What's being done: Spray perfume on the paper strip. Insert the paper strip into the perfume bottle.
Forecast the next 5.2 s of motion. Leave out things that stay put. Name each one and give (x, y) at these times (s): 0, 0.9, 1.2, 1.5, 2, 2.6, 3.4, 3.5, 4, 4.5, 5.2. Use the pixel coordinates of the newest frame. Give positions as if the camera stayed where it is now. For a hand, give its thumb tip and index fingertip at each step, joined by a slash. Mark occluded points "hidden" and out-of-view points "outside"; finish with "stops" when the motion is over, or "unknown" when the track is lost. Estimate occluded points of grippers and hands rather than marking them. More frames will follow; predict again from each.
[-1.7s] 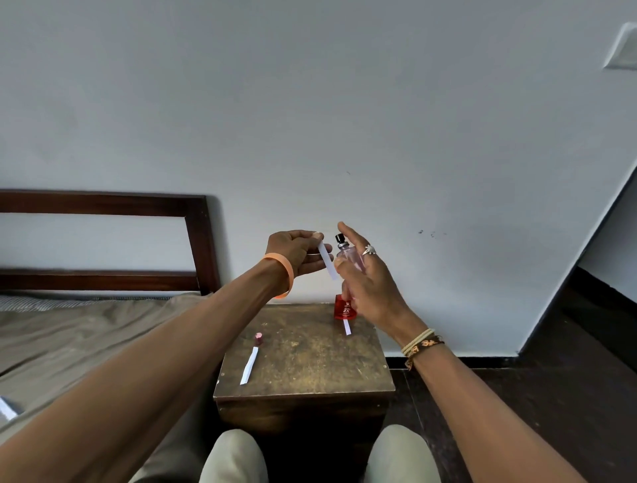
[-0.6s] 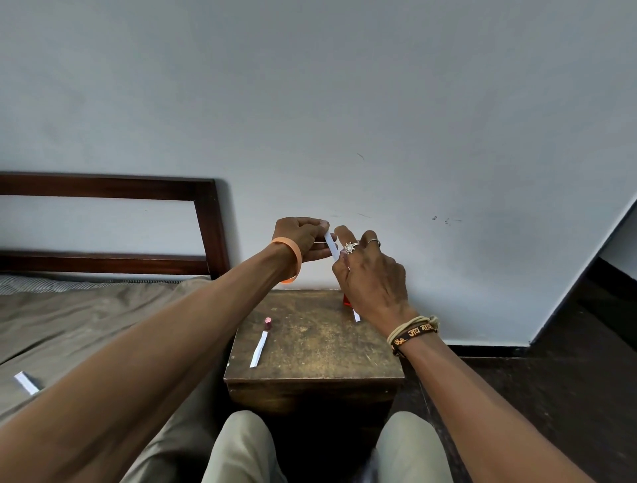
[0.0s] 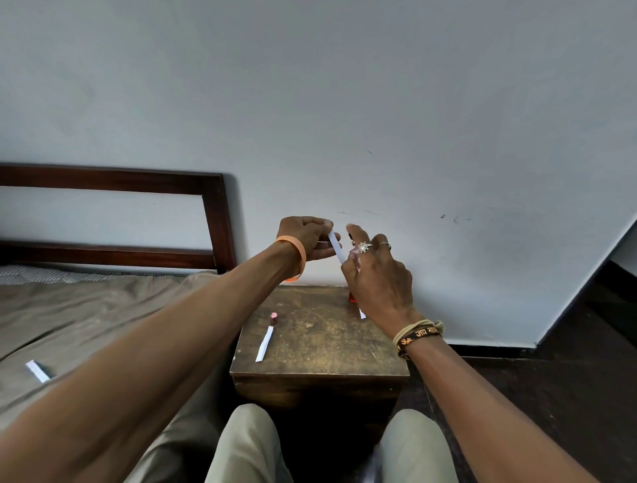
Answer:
pink perfume bottle: (355, 257) (349, 274) (345, 279) (333, 260) (356, 280) (358, 324) (366, 342) stops
white paper strip: (337, 249) (333, 255) (328, 253) (326, 245) (336, 293) (346, 329) (356, 347) (356, 348) (334, 326) (293, 323) (298, 266)
left hand: (331, 229)/(333, 230) (323, 240)/(325, 239) (320, 238)/(321, 237) (323, 242)/(324, 240) (335, 270)/(337, 271) (345, 311)/(346, 312) (355, 330)/(356, 330) (354, 330)/(356, 330) (336, 315)/(335, 309) (309, 308)/(310, 296) (270, 260)/(266, 255)
right hand: (354, 253)/(353, 224) (347, 273)/(344, 250) (344, 275)/(340, 253) (333, 262)/(333, 229) (344, 275)/(347, 269) (347, 323)/(353, 315) (357, 342)/(361, 334) (358, 342)/(362, 334) (359, 306)/(362, 309) (309, 299)/(311, 305) (321, 255)/(320, 262)

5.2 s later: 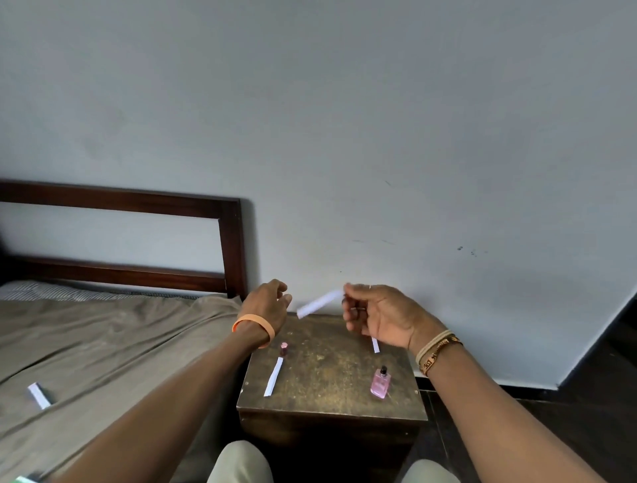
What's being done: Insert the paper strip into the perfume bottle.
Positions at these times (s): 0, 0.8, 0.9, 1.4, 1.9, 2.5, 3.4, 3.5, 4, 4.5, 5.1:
white paper strip: (320, 303) (342, 320) (352, 344) (341, 333) (341, 345) (342, 357) (334, 341) (332, 338) (348, 293) (340, 308) (338, 361)
left hand: (287, 292)/(283, 286) (289, 280)/(285, 274) (290, 280)/(286, 274) (293, 288)/(289, 283) (292, 290)/(289, 284) (292, 292)/(289, 286) (293, 292)/(291, 287) (292, 291)/(290, 286) (295, 294)/(294, 289) (295, 292)/(293, 287) (296, 298)/(295, 294)
right hand: (343, 292)/(343, 300) (356, 324)/(361, 330) (355, 327)/(359, 334) (355, 322)/(357, 327) (347, 327)/(349, 335) (349, 335)/(353, 342) (345, 329)/(347, 336) (343, 314)/(343, 320) (345, 312)/(346, 316) (348, 295)/(350, 301) (350, 340)/(352, 346)

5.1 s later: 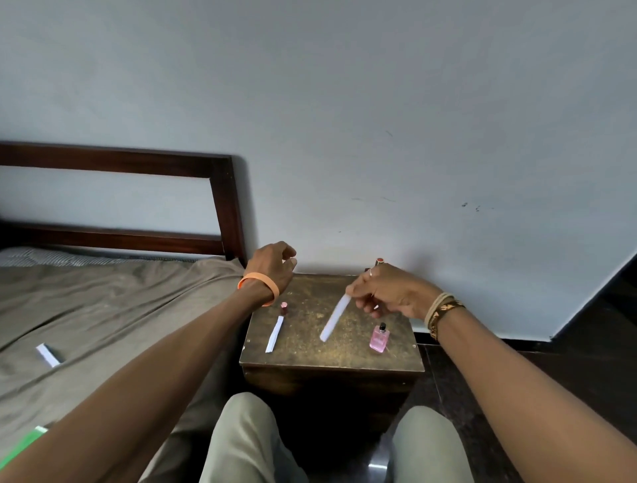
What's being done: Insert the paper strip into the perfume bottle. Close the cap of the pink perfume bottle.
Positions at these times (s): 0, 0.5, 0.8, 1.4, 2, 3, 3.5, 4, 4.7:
white paper strip: (334, 318) (333, 322) (324, 309) (310, 304) (312, 298) stops
pink perfume cap: (284, 308) (284, 308) (284, 308) (284, 308) (284, 308) (284, 308) (283, 306) (329, 284) (385, 313)
left hand: (293, 256)/(292, 252) (339, 305)/(340, 299) (329, 296)/(327, 293) (308, 296)/(308, 290) (309, 290)/(309, 285) (287, 283)/(289, 278) (283, 313)/(285, 303) (322, 292)/(326, 279) (380, 320)/(386, 308)
right hand: (349, 297)/(351, 303) (341, 291)/(343, 298) (332, 290)/(335, 293) (312, 287)/(312, 293) (314, 284)/(313, 290) (318, 282)/(316, 281) (282, 312)/(281, 306) (328, 287)/(326, 281) (386, 318)/(383, 308)

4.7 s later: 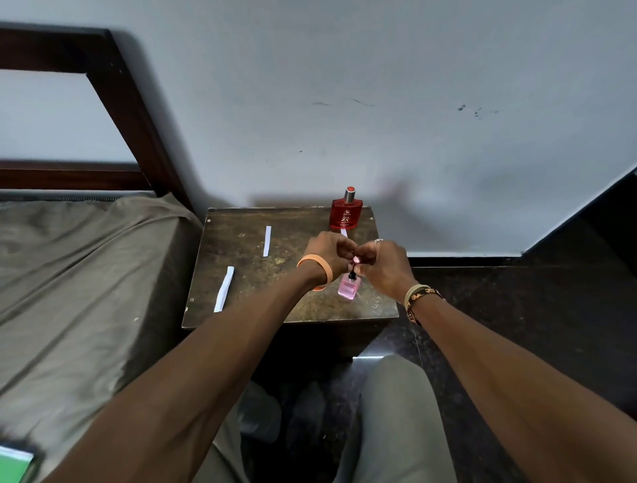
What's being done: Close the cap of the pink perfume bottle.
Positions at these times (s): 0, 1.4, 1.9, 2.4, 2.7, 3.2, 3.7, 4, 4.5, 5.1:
pink perfume cap: (355, 262) (354, 274) stops
left hand: (348, 272)/(356, 255) (360, 279)/(362, 269) (357, 272)/(362, 265) (360, 279)/(356, 271) (363, 279)/(361, 270) (360, 275)/(360, 269) (363, 279)/(359, 269) (364, 279)/(363, 269) (363, 277)/(358, 269) (360, 275)/(358, 271)
right hand: (355, 268)/(353, 255) (348, 289)/(351, 273) (354, 286)/(354, 281) (353, 285)/(354, 277) (356, 282)/(356, 275) (353, 284)/(356, 276) (353, 285)/(355, 280) (353, 286)/(355, 282) (352, 287)/(355, 277) (352, 289)/(355, 285)

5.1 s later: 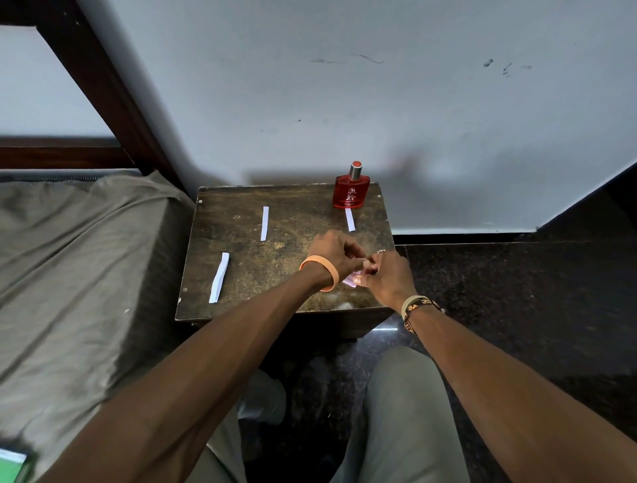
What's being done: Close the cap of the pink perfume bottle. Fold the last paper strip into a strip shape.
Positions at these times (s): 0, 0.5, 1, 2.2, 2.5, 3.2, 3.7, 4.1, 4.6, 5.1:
pink perfume bottle: (354, 277) (352, 277) (352, 277) (283, 219) (265, 198) stops
pink perfume cap: (358, 260) (358, 260) hidden (284, 202) (263, 179) (262, 185) stops
left hand: (367, 264)/(365, 259) (370, 268)/(361, 256) (373, 268)/(363, 260) (261, 224)/(276, 208) (243, 204)/(257, 188) (244, 207)/(256, 191) (245, 210)/(252, 193) (215, 221)/(224, 212) (205, 269)/(217, 265) (217, 268)/(224, 261)
right hand: (358, 277)/(362, 273) (353, 278)/(360, 270) (350, 279)/(360, 271) (293, 221)/(286, 216) (272, 197)/(270, 193) (269, 202)/(267, 193) (277, 209)/(273, 194) (285, 222)/(284, 210) (237, 276)/(233, 272) (238, 276)/(229, 271)

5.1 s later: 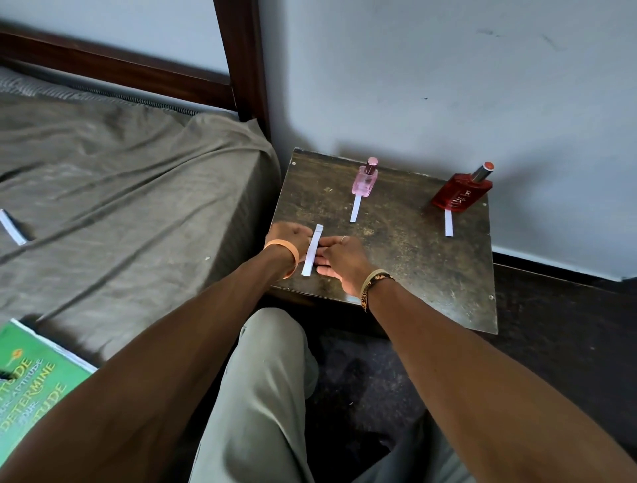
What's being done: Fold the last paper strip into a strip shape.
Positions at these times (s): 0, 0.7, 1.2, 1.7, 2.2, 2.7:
stack of white paper strips: (313, 250) (451, 241) (564, 276) (520, 291) (484, 297) (484, 297)
left hand: (304, 241)/(314, 236) (435, 237)/(455, 232) (532, 266)/(557, 260) (496, 284)/(519, 282) (465, 293)/(490, 290) (459, 296)/(485, 290)
right hand: (325, 255)/(315, 247) (453, 246)/(451, 229) (566, 278)/(577, 264) (524, 292)/(525, 278) (491, 299)/(489, 284) (493, 296)/(493, 287)

